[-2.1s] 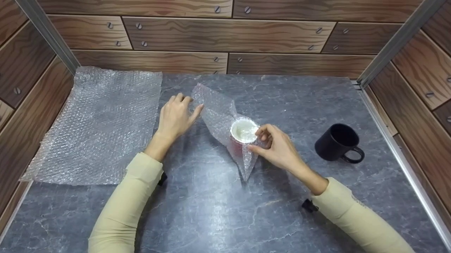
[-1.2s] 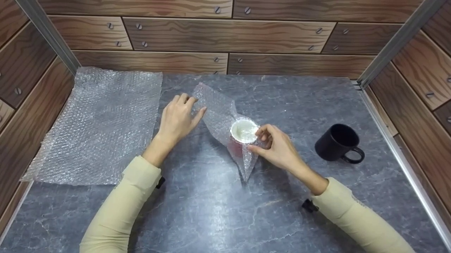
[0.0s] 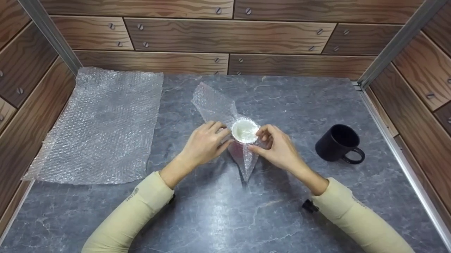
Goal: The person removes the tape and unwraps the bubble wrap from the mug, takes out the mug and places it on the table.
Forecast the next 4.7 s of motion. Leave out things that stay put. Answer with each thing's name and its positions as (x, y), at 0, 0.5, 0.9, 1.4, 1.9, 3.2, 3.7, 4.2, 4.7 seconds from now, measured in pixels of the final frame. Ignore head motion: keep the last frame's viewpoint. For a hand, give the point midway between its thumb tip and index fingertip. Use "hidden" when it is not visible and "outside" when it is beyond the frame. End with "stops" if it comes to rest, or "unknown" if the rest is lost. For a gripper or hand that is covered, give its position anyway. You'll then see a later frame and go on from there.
clear bubble wrap sheet: (232, 131) (235, 134) (236, 135) (236, 135) (237, 135) stops
right hand: (259, 145) (259, 145) (259, 145) (261, 142) (264, 137) (265, 138) (266, 142) (270, 150) (268, 161)

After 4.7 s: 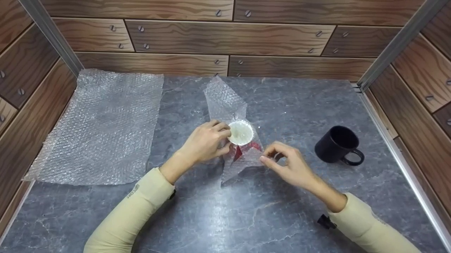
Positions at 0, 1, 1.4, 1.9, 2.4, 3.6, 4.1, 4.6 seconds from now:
right hand: (267, 162) (262, 171) (260, 174) (257, 179) (256, 181) (256, 175) (254, 162) (250, 154)

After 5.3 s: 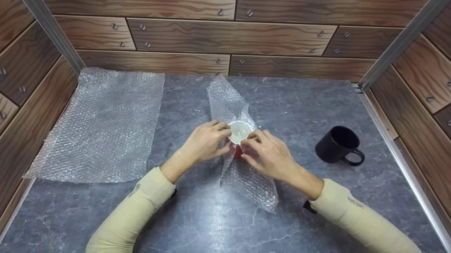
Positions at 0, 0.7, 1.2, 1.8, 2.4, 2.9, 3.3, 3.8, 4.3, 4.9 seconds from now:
right hand: (248, 153) (245, 150) (248, 148) (249, 146) (253, 144) (261, 142) (266, 142) (273, 142) (280, 141) (290, 139)

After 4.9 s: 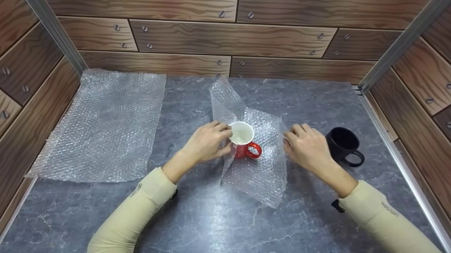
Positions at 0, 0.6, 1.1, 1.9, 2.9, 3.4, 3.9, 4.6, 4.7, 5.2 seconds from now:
right hand: (290, 140) (297, 144) (292, 149) (287, 156) (286, 155) (283, 149) (271, 147) (264, 152) stops

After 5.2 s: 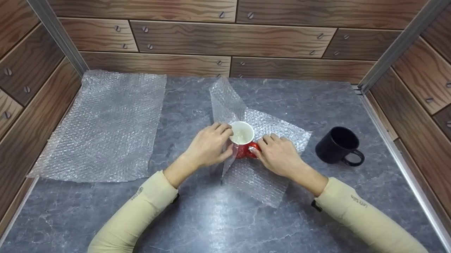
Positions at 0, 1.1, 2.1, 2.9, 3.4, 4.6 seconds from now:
left hand: (239, 143) (244, 148) (240, 146) (231, 144) (224, 142) (204, 132)

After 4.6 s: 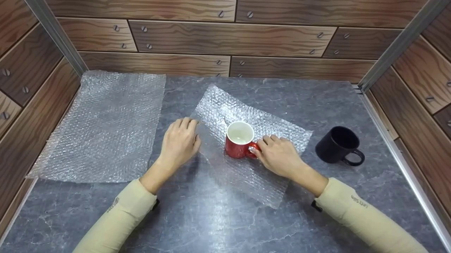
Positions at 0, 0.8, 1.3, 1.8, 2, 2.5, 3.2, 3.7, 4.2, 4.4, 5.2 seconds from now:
left hand: (204, 132) (199, 140) (199, 147) (198, 150) (198, 152) (199, 155) (200, 156) (210, 157) (223, 164) (227, 168) (246, 178)

